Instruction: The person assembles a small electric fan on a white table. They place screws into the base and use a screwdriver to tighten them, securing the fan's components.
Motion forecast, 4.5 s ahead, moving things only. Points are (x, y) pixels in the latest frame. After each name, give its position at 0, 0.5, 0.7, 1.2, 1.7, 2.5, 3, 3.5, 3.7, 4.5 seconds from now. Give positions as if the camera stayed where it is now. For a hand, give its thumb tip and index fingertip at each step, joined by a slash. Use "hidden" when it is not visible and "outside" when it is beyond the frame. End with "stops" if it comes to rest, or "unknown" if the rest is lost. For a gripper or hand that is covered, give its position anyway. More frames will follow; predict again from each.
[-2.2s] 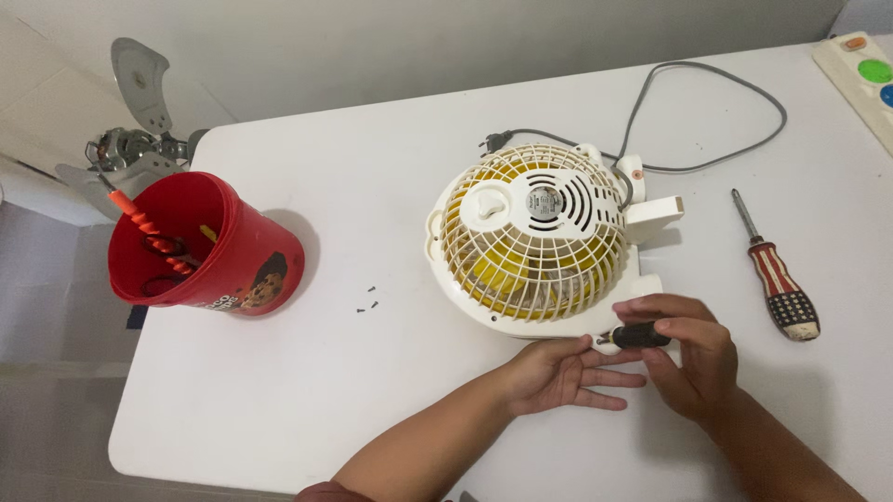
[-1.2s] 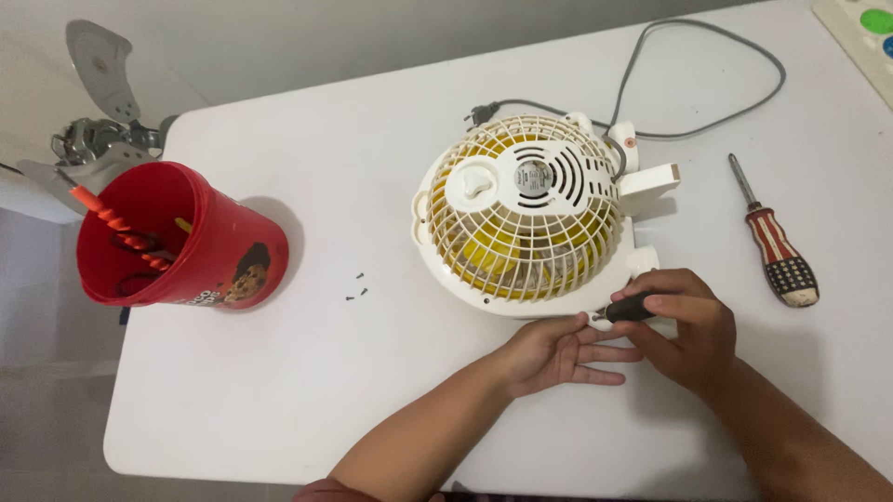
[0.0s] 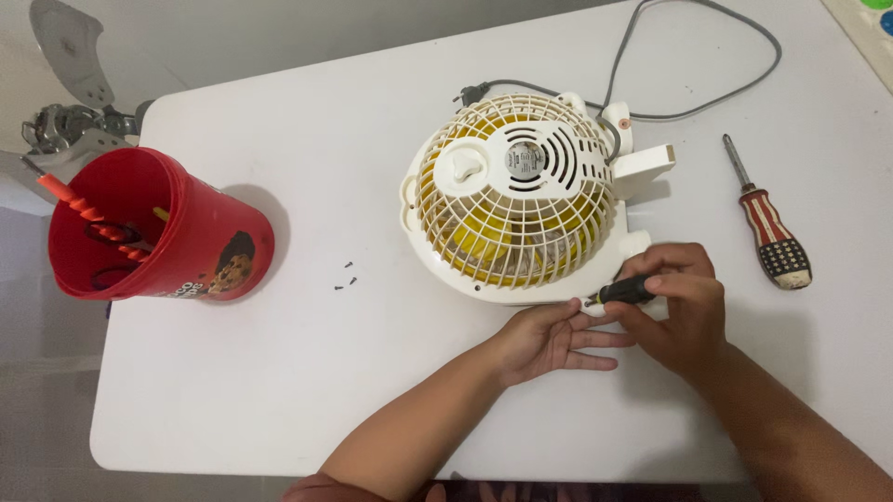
short black-handled screwdriver: (624, 291) (631, 297) (621, 296) (638, 303) (618, 296) (619, 296) (619, 295) (620, 298) (629, 301) (618, 296)
right hand: (609, 302)/(655, 278) (629, 305)/(665, 286) (620, 305)/(646, 281) (604, 319)/(646, 285) (634, 294)/(637, 279) (624, 301)/(638, 284) (635, 299)/(646, 280) (610, 314)/(637, 283) (607, 317)/(643, 282) (616, 306)/(642, 284)

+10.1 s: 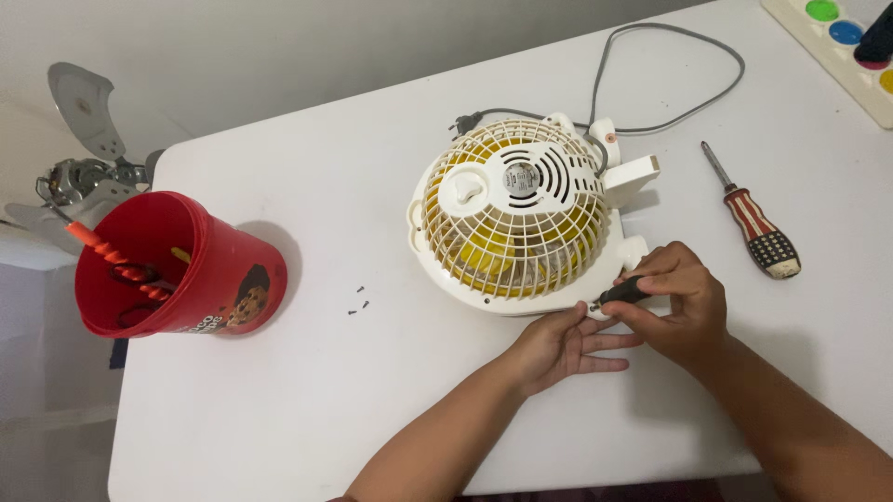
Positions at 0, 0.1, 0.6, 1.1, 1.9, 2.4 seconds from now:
right hand: (607, 308)/(642, 280) (605, 307)/(644, 280) (623, 301)/(637, 280) (611, 306)/(641, 284) (625, 300)/(638, 282) (606, 304)/(629, 276)

